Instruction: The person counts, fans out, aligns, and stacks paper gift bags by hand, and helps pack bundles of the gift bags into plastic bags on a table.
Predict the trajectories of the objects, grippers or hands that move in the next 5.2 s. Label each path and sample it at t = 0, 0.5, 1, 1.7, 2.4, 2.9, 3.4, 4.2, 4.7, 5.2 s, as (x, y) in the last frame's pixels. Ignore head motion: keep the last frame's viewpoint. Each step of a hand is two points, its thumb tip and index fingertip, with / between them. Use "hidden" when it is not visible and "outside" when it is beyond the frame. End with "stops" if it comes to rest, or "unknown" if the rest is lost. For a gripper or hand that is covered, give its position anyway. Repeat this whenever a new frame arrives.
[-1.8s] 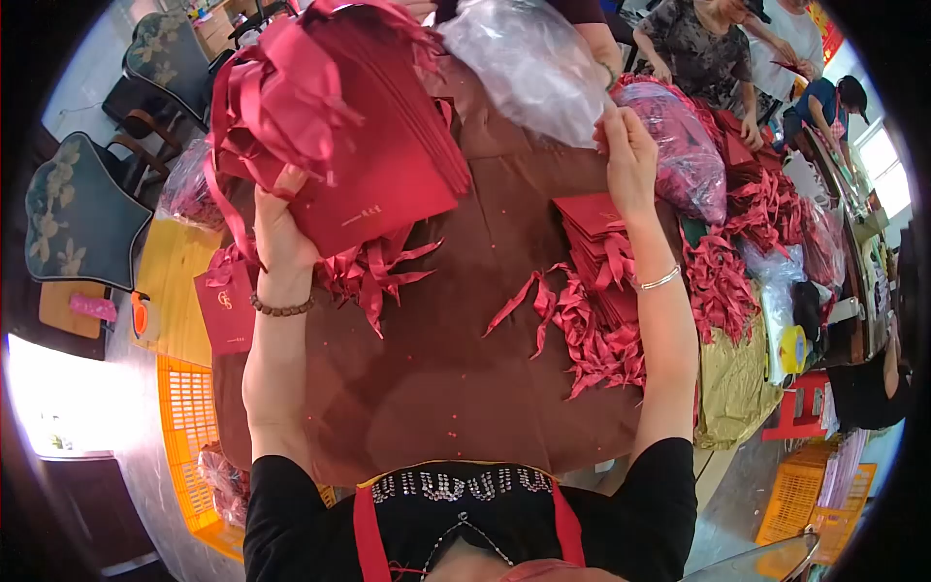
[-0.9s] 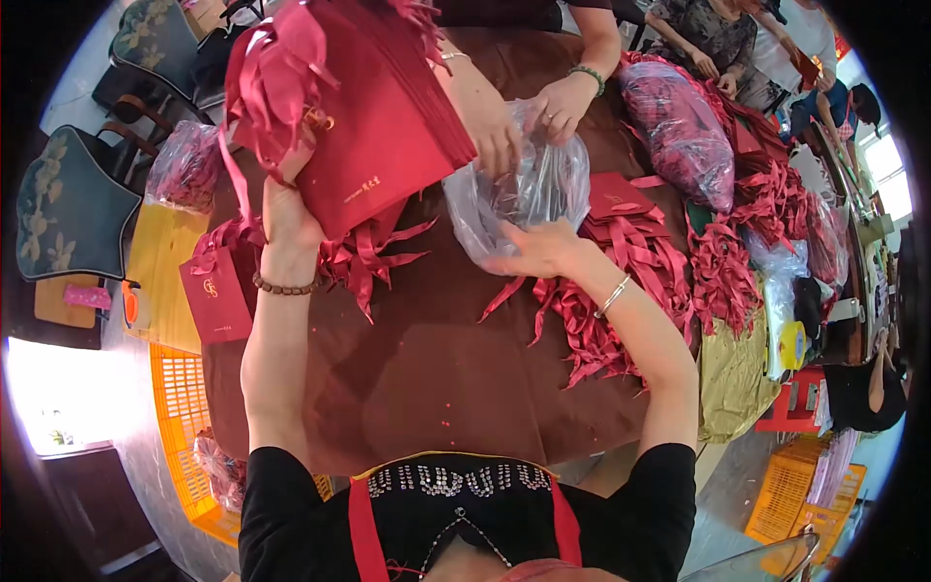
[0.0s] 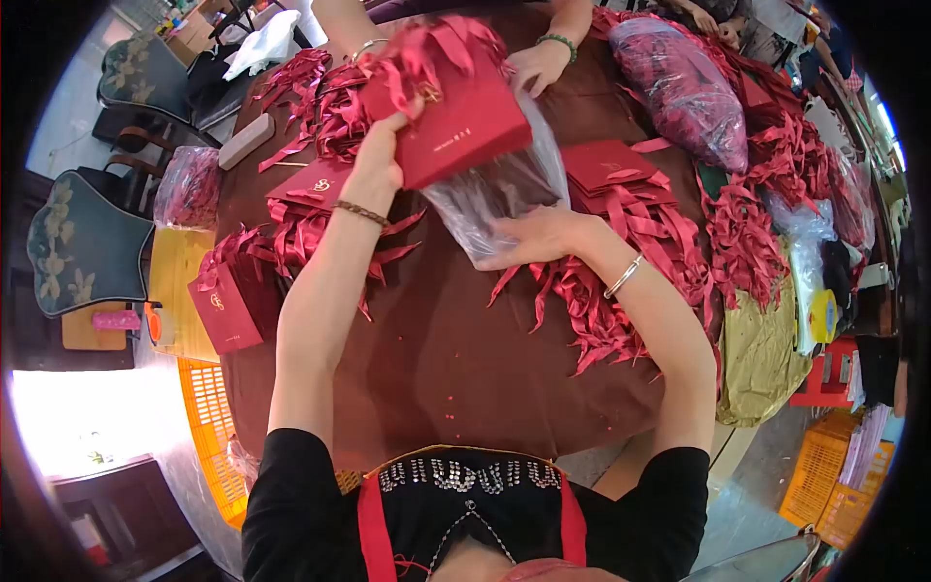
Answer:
stack of red gift bags: (454, 109) (453, 75) (518, 107) (508, 153) (495, 149) (491, 136) (504, 154) (506, 139) stops
clear plastic bag: (495, 192) (482, 184) (497, 200) (494, 218) (502, 213) (490, 174) (504, 207) (502, 192) stops
stack of red gift bags: (623, 201) (623, 201) (623, 201) (623, 201) (623, 201) (623, 201) (623, 201) (623, 201) (687, 249) (694, 244)
left hand: (418, 101)/(424, 99) (406, 57)/(414, 56) (482, 101)/(488, 99) (493, 143)/(488, 142) (495, 152)/(466, 151) (384, 154)/(380, 154) (488, 141)/(487, 146) (589, 148)/(639, 146) (618, 232)/(644, 199) (618, 238)/(663, 190)
right hand: (488, 270)/(499, 225) (457, 280)/(465, 240) (458, 264)/(466, 228) (486, 247)/(490, 216) (511, 207)/(512, 183) (508, 205)/(507, 174) (495, 199)/(510, 175) (602, 313)/(599, 286) (653, 324)/(666, 312) (663, 281)/(670, 259)

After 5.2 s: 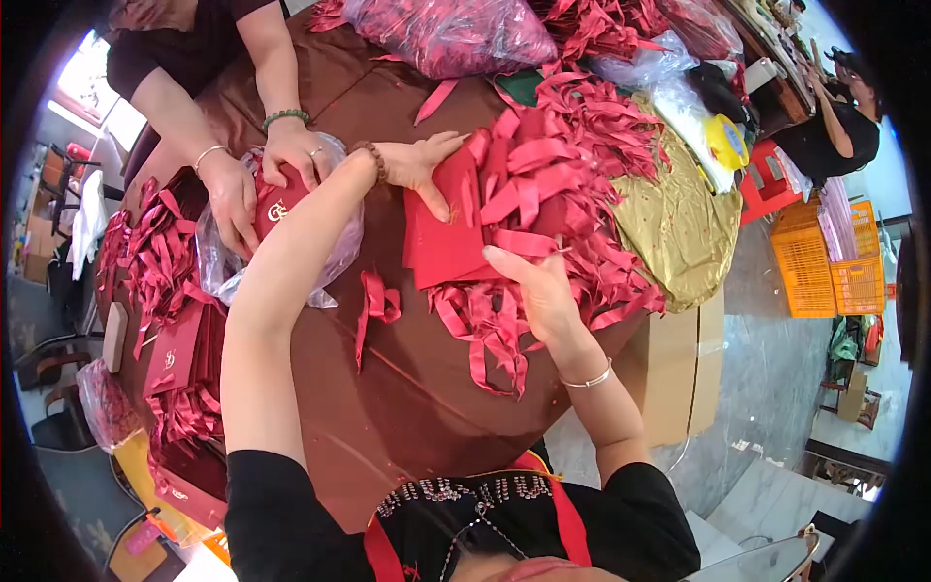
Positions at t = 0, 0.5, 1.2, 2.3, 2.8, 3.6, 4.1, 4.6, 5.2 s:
stack of red gift bags: (477, 215) (455, 224) (426, 186) (151, 243) (281, 432) (327, 487) (320, 515) (302, 536) (275, 570)
bunch of loose red ribbons: (538, 313) (538, 313) (538, 313) (594, 185) (553, 252) stops
left hand: (436, 224)/(464, 136) (423, 219)/(428, 140) (401, 180)/(420, 114) (96, 286)/(80, 232) (308, 429)/(270, 395) (349, 484)/(287, 456) (340, 536)/(269, 464) (328, 506)/(253, 468) (294, 507)/(206, 465)
right hand: (494, 254)/(491, 222) (495, 270)/(507, 211) (513, 201)/(504, 194) (509, 199)/(492, 167) (404, 410)/(385, 285) (391, 393)/(364, 375) (376, 427)/(357, 398) (311, 452)/(286, 407) outside

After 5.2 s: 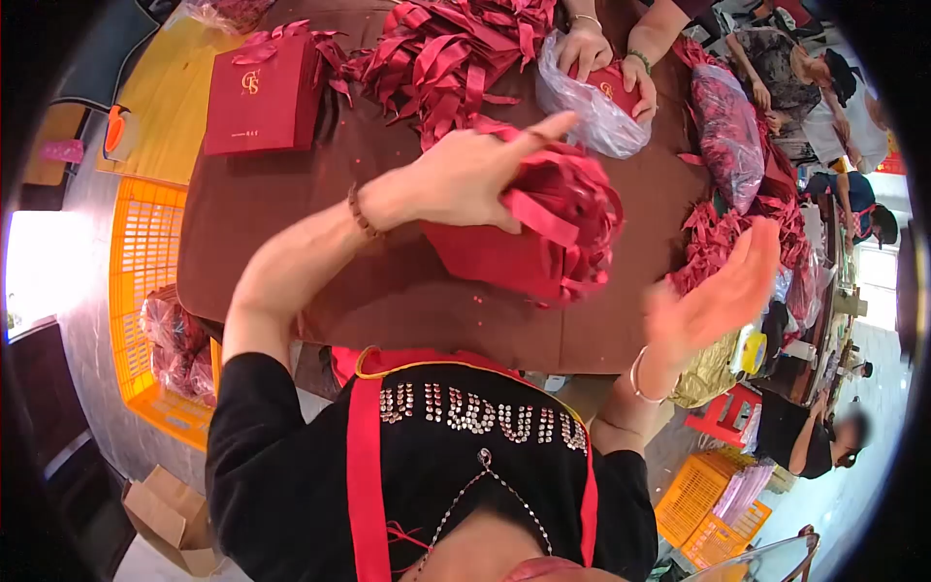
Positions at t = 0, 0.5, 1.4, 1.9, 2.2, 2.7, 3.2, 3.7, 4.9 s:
stack of red gift bags: (524, 221) (501, 242) (523, 234) (526, 236) (533, 241) (529, 246) (517, 243) (512, 240) (511, 238)
left hand: (530, 211)/(574, 106) (518, 252)/(591, 178) (484, 241)/(477, 183) (484, 245)/(481, 192) (481, 239)/(482, 188) (476, 248)/(482, 190) (467, 289)/(475, 159) (462, 276)/(464, 165) (475, 248)/(465, 179)
right hand: (667, 257)/(763, 228) (523, 251)/(584, 178) (544, 261)/(579, 220) (616, 285)/(623, 260) (569, 283)/(606, 227) (544, 303)/(591, 214) (515, 322)/(628, 233) (520, 304)/(600, 199) (562, 222)/(527, 208)

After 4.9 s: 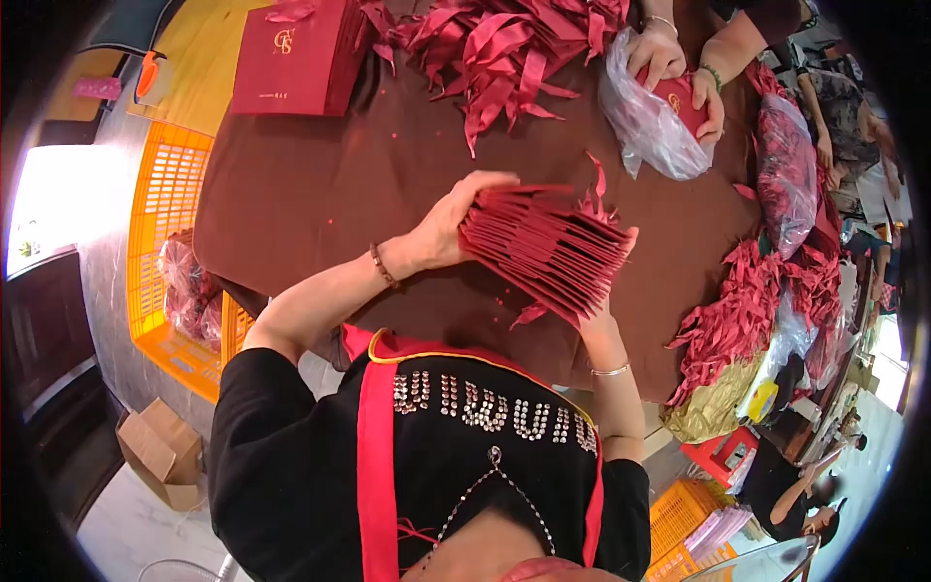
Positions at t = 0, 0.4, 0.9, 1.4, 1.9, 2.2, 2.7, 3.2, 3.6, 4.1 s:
stack of red gift bags: (545, 247) (554, 228) (551, 236) (552, 220) (596, 263) (586, 252) (567, 220) (540, 222) (527, 232) (562, 203)
left hand: (506, 251)/(506, 175) (515, 233)/(512, 179) (512, 245)/(522, 181) (514, 225)/(532, 167) (534, 297)/(589, 196) (545, 257)/(576, 196) (517, 218)/(510, 176) (501, 194)/(505, 151) (476, 172)/(491, 168) (521, 211)/(526, 159)
right hand: (604, 241)/(569, 217) (565, 237)/(569, 216) (565, 230)/(586, 189) (572, 245)/(613, 186) (586, 254)/(622, 209) (568, 263)/(607, 208) (551, 299)/(578, 259) (544, 225)/(556, 187) (543, 224)/(539, 192) (550, 226)/(562, 198)

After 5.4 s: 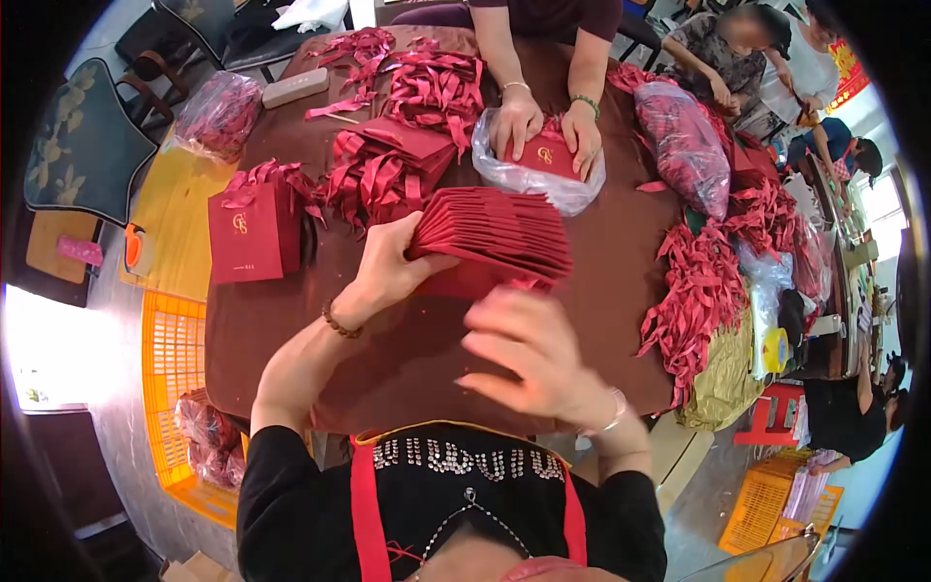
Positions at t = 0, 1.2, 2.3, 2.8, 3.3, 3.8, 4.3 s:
clear plastic bag: (538, 178) (538, 178) (538, 178) (591, 203) (592, 200) (557, 220) (486, 156)
stack of red gift bags: (492, 240) (500, 219) (552, 83) (565, 145) (553, 155) (558, 160) (553, 164)
left hand: (454, 258)/(442, 230) (483, 143)/(529, 88) (537, 63)/(515, 44) (554, 128)/(552, 130) (547, 138)/(532, 129) (547, 143)/(522, 122) (540, 147)/(514, 118)
right hand: (469, 369)/(464, 309) (528, 230)/(532, 191) (596, 109)/(561, 112) (527, 242)/(528, 211) (535, 246)/(539, 231) (537, 233)/(529, 227) (574, 216)/(566, 211)

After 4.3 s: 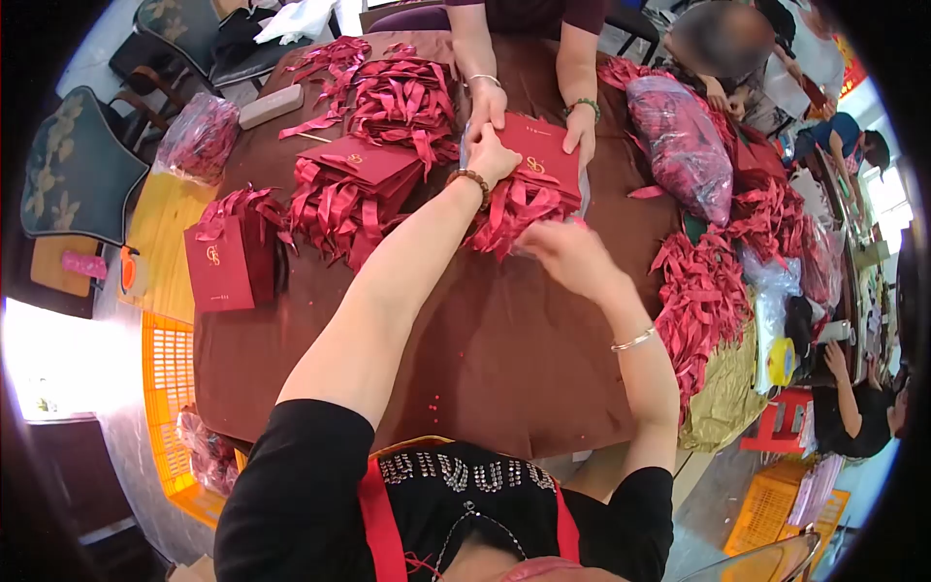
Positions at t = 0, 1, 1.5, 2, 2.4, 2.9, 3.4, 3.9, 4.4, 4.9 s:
stack of red gift bags: (354, 186) (354, 186) (359, 189) (360, 231) (381, 271) (381, 326) (396, 330) (424, 319) stops
left hand: (516, 157)/(487, 126) (520, 155)/(487, 141) (352, 143)/(352, 143) (338, 223)/(344, 212) (370, 325)/(354, 260) (354, 363)/(317, 267) (369, 364)/(339, 274) (374, 346)/(365, 283) (381, 343)/(348, 254) (380, 341)/(357, 252)
right hand: (545, 238)/(535, 232) (560, 167)/(569, 157) (407, 189)/(398, 195) (364, 235)/(368, 225) (389, 311)/(404, 223) (391, 354)/(347, 281) (402, 378)/(406, 266) (431, 272)/(431, 246) (431, 275)/(429, 264) (431, 272)/(428, 259)

